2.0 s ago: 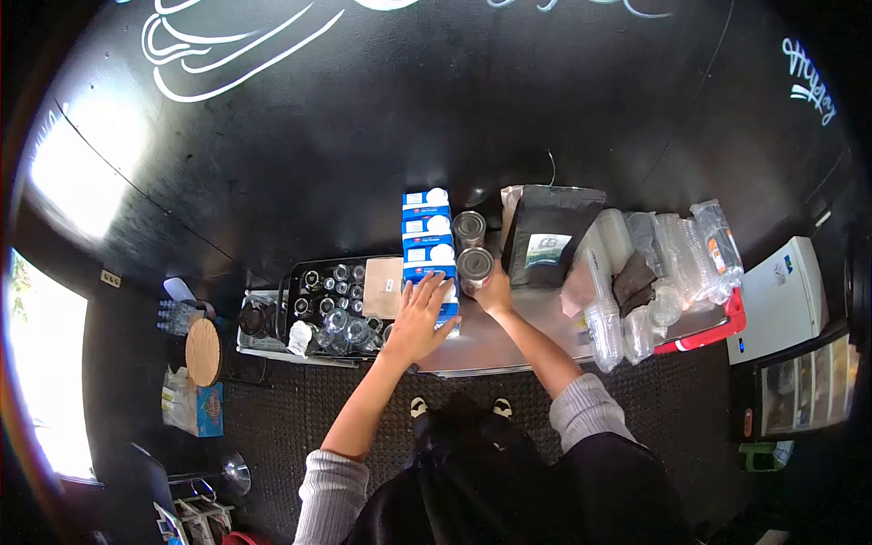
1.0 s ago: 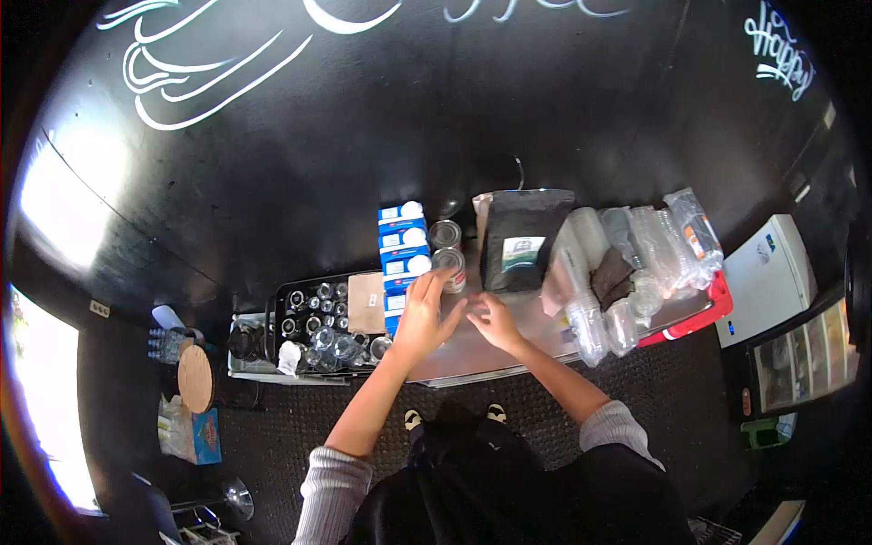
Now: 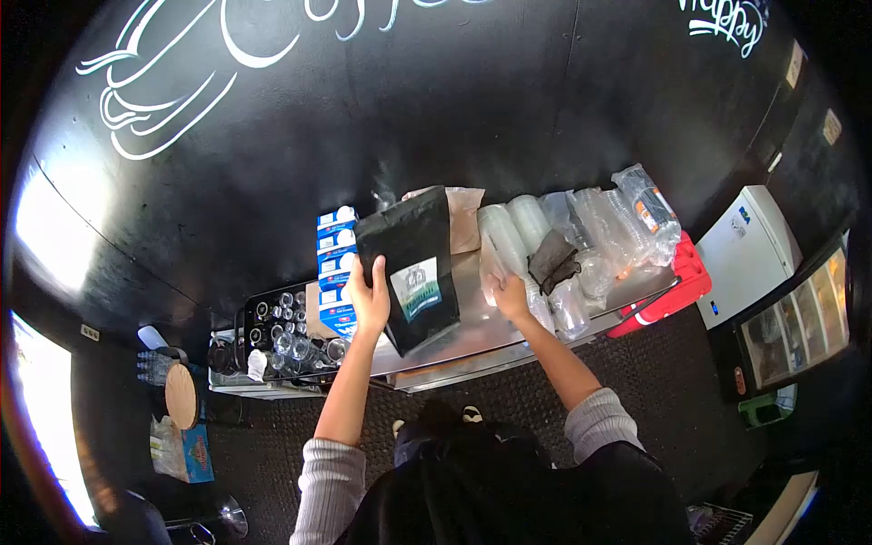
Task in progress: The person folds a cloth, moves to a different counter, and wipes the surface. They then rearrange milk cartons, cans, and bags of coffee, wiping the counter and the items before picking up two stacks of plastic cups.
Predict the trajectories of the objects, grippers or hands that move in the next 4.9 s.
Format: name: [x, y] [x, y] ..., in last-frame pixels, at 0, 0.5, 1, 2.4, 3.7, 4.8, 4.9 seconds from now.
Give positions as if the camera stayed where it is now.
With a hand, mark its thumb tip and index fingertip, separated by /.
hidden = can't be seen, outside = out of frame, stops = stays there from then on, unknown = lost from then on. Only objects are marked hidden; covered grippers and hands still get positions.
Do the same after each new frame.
black coffee bag with label: [411, 271] [427, 272] [506, 255] [596, 217] stops
clear zip pouch of brown powder: [492, 272] [525, 302] [616, 244] hidden hidden hidden hidden
plastic bag of beige powder: [462, 218] [462, 218] [462, 218] [462, 218] [435, 303] [356, 346] [357, 346]
left hand: [379, 257]/[375, 251] [393, 251]/[391, 246] [473, 218]/[466, 213] [514, 248]/[495, 250] [398, 307]/[396, 300] [320, 342]/[306, 339] [327, 343]/[304, 342]
right hand: [485, 275]/[500, 264] [543, 289]/[544, 286] [630, 218]/[633, 225] [549, 201]/[549, 195] [445, 277]/[444, 277] [385, 332]/[372, 313] [411, 326]/[401, 303]

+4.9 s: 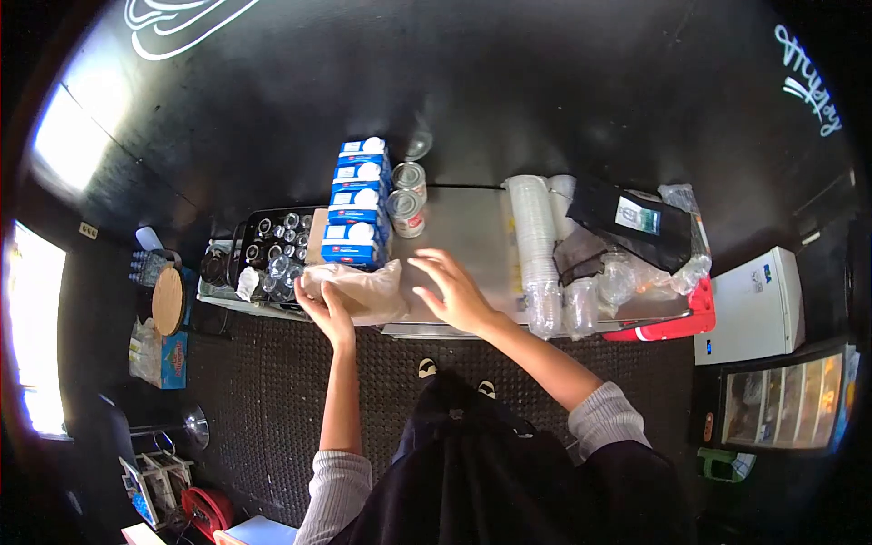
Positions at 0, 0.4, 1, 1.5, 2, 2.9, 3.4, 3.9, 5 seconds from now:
dark grey cloth: [578, 253] [568, 260] [593, 272] [553, 288] [444, 260] [474, 228] [484, 237] [467, 263] [436, 279]
left hand: [323, 283]/[299, 277] [420, 294]/[382, 275] [592, 286]/[572, 244] [550, 251]/[549, 244] [456, 307]/[458, 290] [451, 284]/[437, 261] [457, 282]/[436, 258] [457, 307]/[441, 282] [429, 329]/[431, 305]
right hand: [418, 288]/[414, 261] [574, 273]/[572, 246] [615, 242]/[610, 235] [593, 272]/[592, 264] [497, 288]/[487, 278] [456, 210]/[463, 192] [468, 223]/[478, 203] [453, 254]/[454, 231] [402, 296]/[398, 274]

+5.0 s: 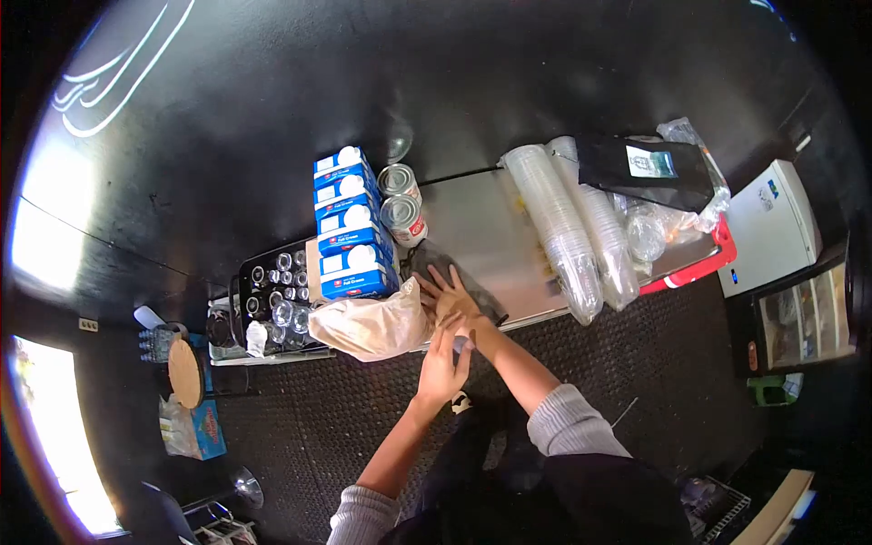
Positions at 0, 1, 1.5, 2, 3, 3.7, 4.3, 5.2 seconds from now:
plastic bag of beige powder: [371, 324] [371, 324] [371, 324] [371, 324] [371, 324] [398, 329] [484, 177] [454, 161]
dark grey cloth: [455, 283] [565, 321] [624, 313] [670, 188] [606, 245] stops
left hand: [467, 345]/[461, 318] [551, 334]/[533, 312] [660, 306]/[658, 293] [693, 209]/[690, 180] [465, 293]/[460, 292] [344, 335]/[341, 332] [435, 155]/[437, 152] [408, 137]/[407, 137]
right hand: [424, 313]/[413, 289] [608, 330]/[593, 315] [648, 327]/[654, 283] [713, 198]/[715, 183] [491, 286]/[495, 277] [433, 297]/[435, 297] [521, 137]/[522, 140] [483, 131]/[485, 129]

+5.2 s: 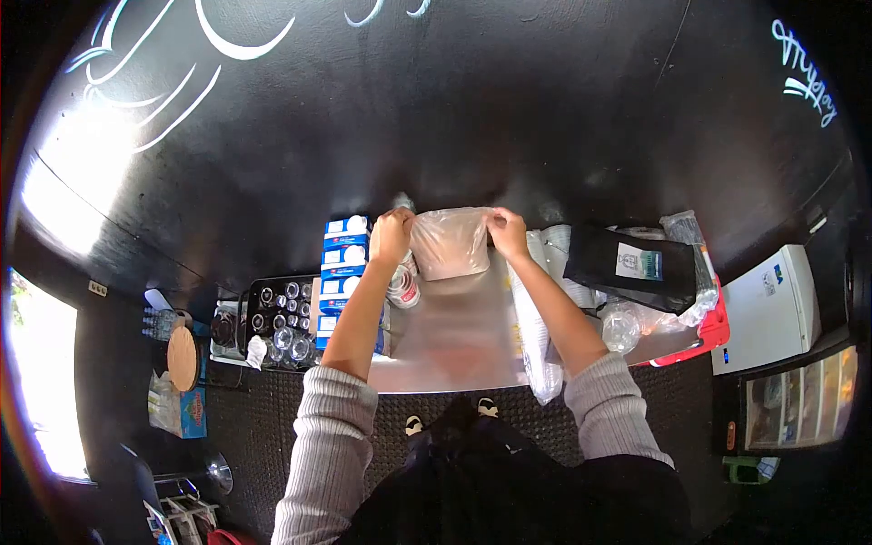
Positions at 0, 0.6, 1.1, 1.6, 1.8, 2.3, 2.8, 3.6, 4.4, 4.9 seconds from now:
black coffee bag with label: [632, 268] [632, 268] [630, 265] [624, 252] [616, 233] [495, 231] [458, 266] [444, 265] [451, 262] [451, 262]
plastic bag of beige powder: [450, 243] [454, 243] [499, 243] stops
dark grey cloth: [574, 339] [574, 339] [574, 339] [574, 339] [574, 339] [574, 339] [574, 339] [574, 339] [574, 339] [590, 327]
left hand: [409, 219]/[409, 218] [428, 236]/[418, 202] [536, 310]/[538, 281] [557, 327]/[558, 302] [594, 320]/[583, 291] [492, 272]/[475, 246] [431, 277]/[430, 249] [432, 288]/[390, 266] [567, 343]/[561, 307] [588, 318]/[580, 304]
right hand: [481, 217]/[484, 213] [466, 284]/[467, 262] [687, 271]/[700, 268] [686, 287]/[687, 294] [679, 298]/[676, 307] [559, 320]/[570, 305] [476, 323]/[492, 296] [472, 314]/[486, 287] [617, 338]/[629, 326] [643, 305]/[659, 292]

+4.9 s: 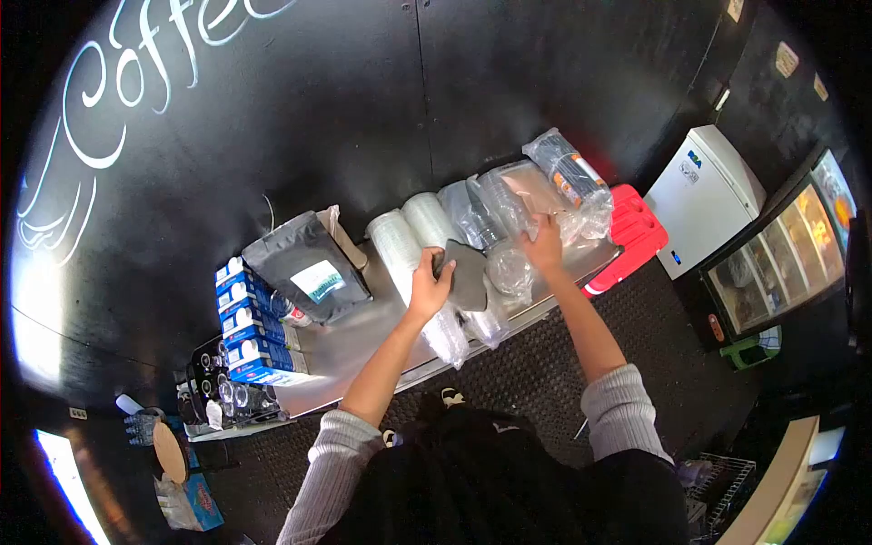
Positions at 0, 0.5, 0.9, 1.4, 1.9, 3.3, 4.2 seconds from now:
clear zip pouch of brown powder: [533, 192] [532, 190] [533, 194] [467, 212] [329, 306] [302, 317] [303, 321]
dark grey cloth: [465, 275] [455, 269] [460, 270] [453, 272] [441, 272] stops
left hand: [454, 267]/[442, 257] [444, 262]/[428, 236] [459, 255]/[447, 229] [443, 258]/[431, 236] [327, 335]/[311, 323] [341, 342]/[317, 337] [335, 340]/[316, 335]
right hand: [521, 234]/[533, 215] [525, 212]/[563, 189] [525, 208]/[555, 196] [467, 250]/[488, 211] [347, 324]/[347, 304] [316, 317]/[315, 309] [321, 322]/[319, 313]

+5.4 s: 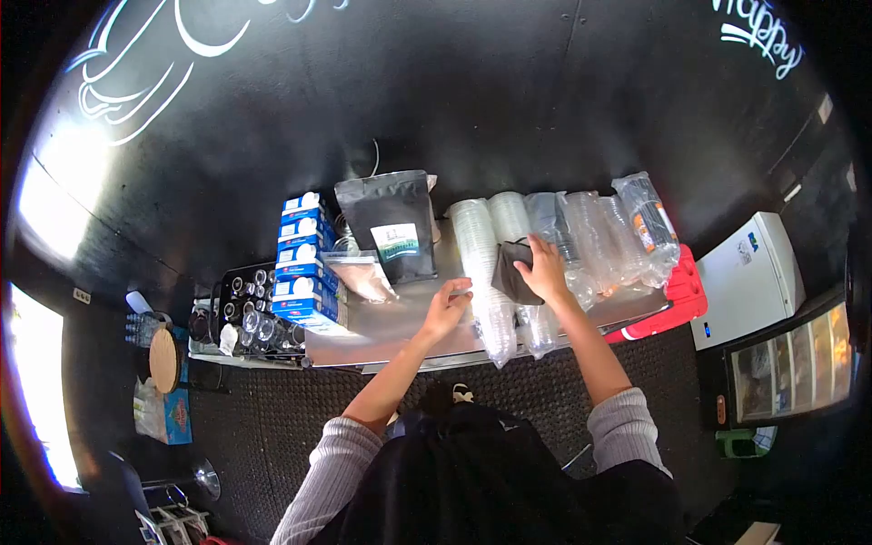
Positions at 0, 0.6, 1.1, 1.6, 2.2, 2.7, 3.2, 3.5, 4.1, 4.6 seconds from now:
dark grey cloth: [515, 272] [516, 268] [491, 311] [387, 423] [392, 470] [409, 402] [430, 320] stops
sleeved stack of plastic cups: [482, 279] [482, 279] [482, 279] [482, 279] [482, 279] [482, 279] [486, 280] [488, 280] [479, 297] [473, 314]
sleeved stack of plastic cups: [515, 234] [515, 234] [515, 234] [515, 234] [515, 234] [515, 234] [515, 234] [515, 234] [515, 234] [517, 277]
left hand: [469, 296]/[468, 282] [472, 300]/[472, 285] [482, 282]/[481, 273] [390, 429]/[378, 404] [381, 461]/[389, 451] [410, 414]/[409, 398] [476, 340]/[462, 324] [497, 327]/[481, 327] [483, 342]/[482, 338] [478, 358]/[477, 352]
right hand: [516, 263]/[530, 232] [522, 261]/[529, 248] [520, 291]/[525, 267] [415, 429]/[403, 419] [400, 469]/[403, 463] [420, 436]/[416, 408] [501, 357]/[508, 334] [491, 346]/[494, 332] [555, 328]/[566, 323] [531, 331]/[523, 327]

